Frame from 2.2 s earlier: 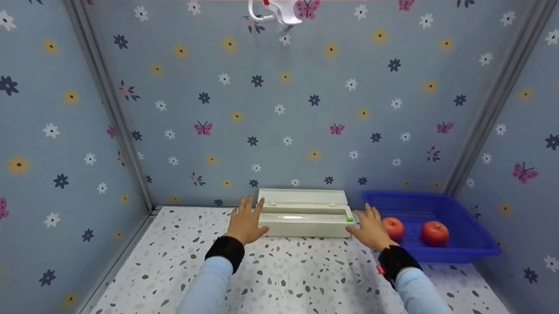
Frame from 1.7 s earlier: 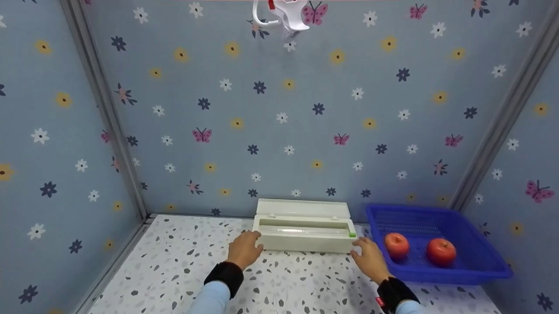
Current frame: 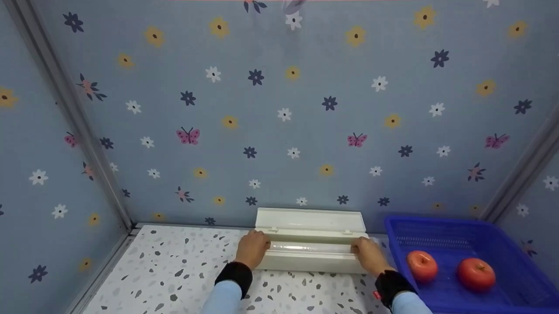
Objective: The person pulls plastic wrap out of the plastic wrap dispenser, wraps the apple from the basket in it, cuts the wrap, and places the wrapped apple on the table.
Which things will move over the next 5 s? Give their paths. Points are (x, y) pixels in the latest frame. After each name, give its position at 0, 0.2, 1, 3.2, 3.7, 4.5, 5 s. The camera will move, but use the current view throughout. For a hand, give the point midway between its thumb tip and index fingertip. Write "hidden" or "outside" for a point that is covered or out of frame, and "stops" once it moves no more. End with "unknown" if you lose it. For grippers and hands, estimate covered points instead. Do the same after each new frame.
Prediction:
clear plastic wrap sheet: (310, 249) (311, 247) (312, 243) (316, 230) (317, 229) (319, 223) (320, 219)
right hand: (346, 247) (347, 245) (354, 235) (360, 215) (363, 210) (369, 201) (370, 194)

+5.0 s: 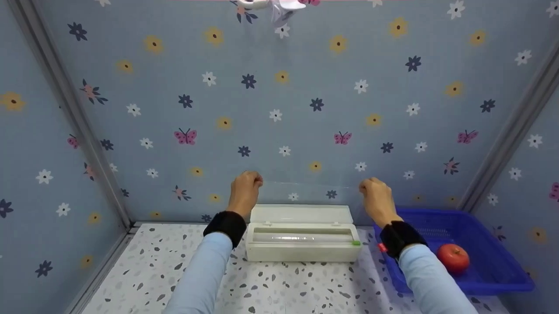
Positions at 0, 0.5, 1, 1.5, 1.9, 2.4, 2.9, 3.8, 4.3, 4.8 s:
clear plastic wrap sheet: (309, 210) (308, 207) (308, 206) (307, 205) (309, 202) (309, 201) (310, 205) (313, 251) (314, 292) outside
left hand: (256, 179) (255, 174) (252, 171) (251, 168) (252, 161) (251, 158) (248, 161) (238, 227) (238, 305) outside
right hand: (355, 186) (358, 179) (359, 171) (359, 167) (363, 165) (367, 163) (370, 166) (385, 236) (395, 310) outside

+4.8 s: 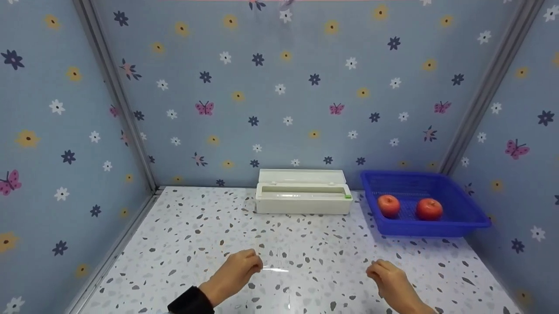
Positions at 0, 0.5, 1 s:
clear plastic wrap sheet: (309, 235) (308, 250) (307, 248)
left hand: (255, 265) (255, 285) (256, 290)
right hand: (362, 270) (353, 289) (347, 294)

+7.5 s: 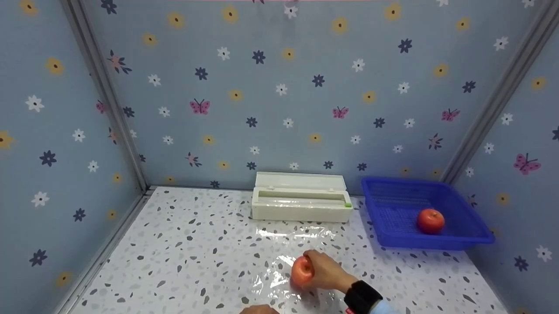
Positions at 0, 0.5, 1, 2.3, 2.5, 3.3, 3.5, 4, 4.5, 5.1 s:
clear plastic wrap sheet: (299, 253) (299, 253) (299, 253) (299, 250) (299, 250) (299, 246) (300, 245) (301, 243) (303, 235) (301, 234)
right hand: (296, 265) (296, 265) (316, 269) (312, 293) (310, 288) (306, 284) (307, 283) (309, 280) (312, 268) (311, 260)

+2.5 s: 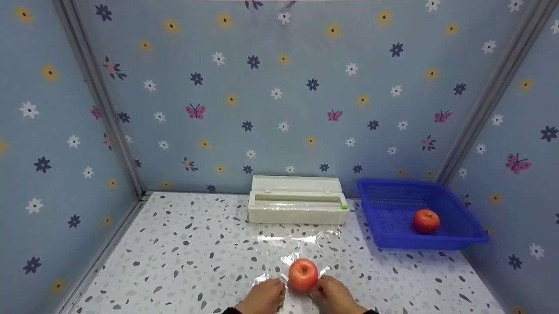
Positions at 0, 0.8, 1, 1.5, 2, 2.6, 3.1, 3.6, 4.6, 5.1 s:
red apple: (302, 275) (306, 273) (307, 273) (307, 272) (307, 271) (305, 268) (304, 264) (301, 264) (303, 255) (303, 250)
clear plastic wrap sheet: (296, 253) (296, 248) (297, 247) (298, 246) (300, 237) (298, 237) (299, 237) (298, 236) (299, 231) (300, 229)
left hand: (276, 292) (302, 275) (303, 273) (306, 269) (303, 267) (303, 258) (301, 251) (298, 244) (294, 250) (294, 244)
right hand: (307, 291) (304, 287) (304, 286) (306, 282) (309, 270) (308, 263) (305, 271) (302, 261) (302, 250) (304, 246)

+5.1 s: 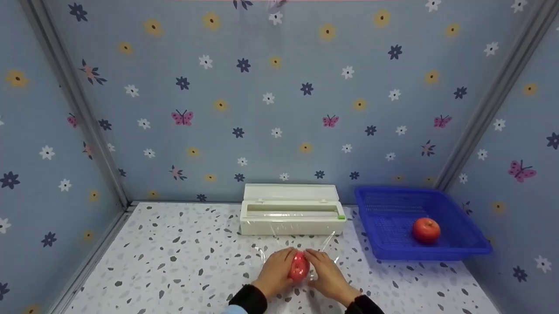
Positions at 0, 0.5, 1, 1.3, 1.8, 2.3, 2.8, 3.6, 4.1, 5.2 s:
red apple: (298, 266) (294, 264) (295, 259) (294, 256) (293, 254) (291, 254) (291, 249) (292, 245) (289, 240) (292, 236)
clear plastic wrap sheet: (294, 242) (293, 242) (293, 240) (293, 238) (292, 238) (292, 238) (292, 235) (293, 233) (291, 230) (293, 227)
left hand: (289, 260) (285, 256) (287, 253) (286, 250) (286, 248) (285, 244) (285, 238) (284, 240) (281, 235) (284, 229)
right hand: (299, 262) (291, 259) (291, 254) (291, 254) (291, 250) (297, 248) (294, 243) (291, 240) (288, 236) (287, 231)

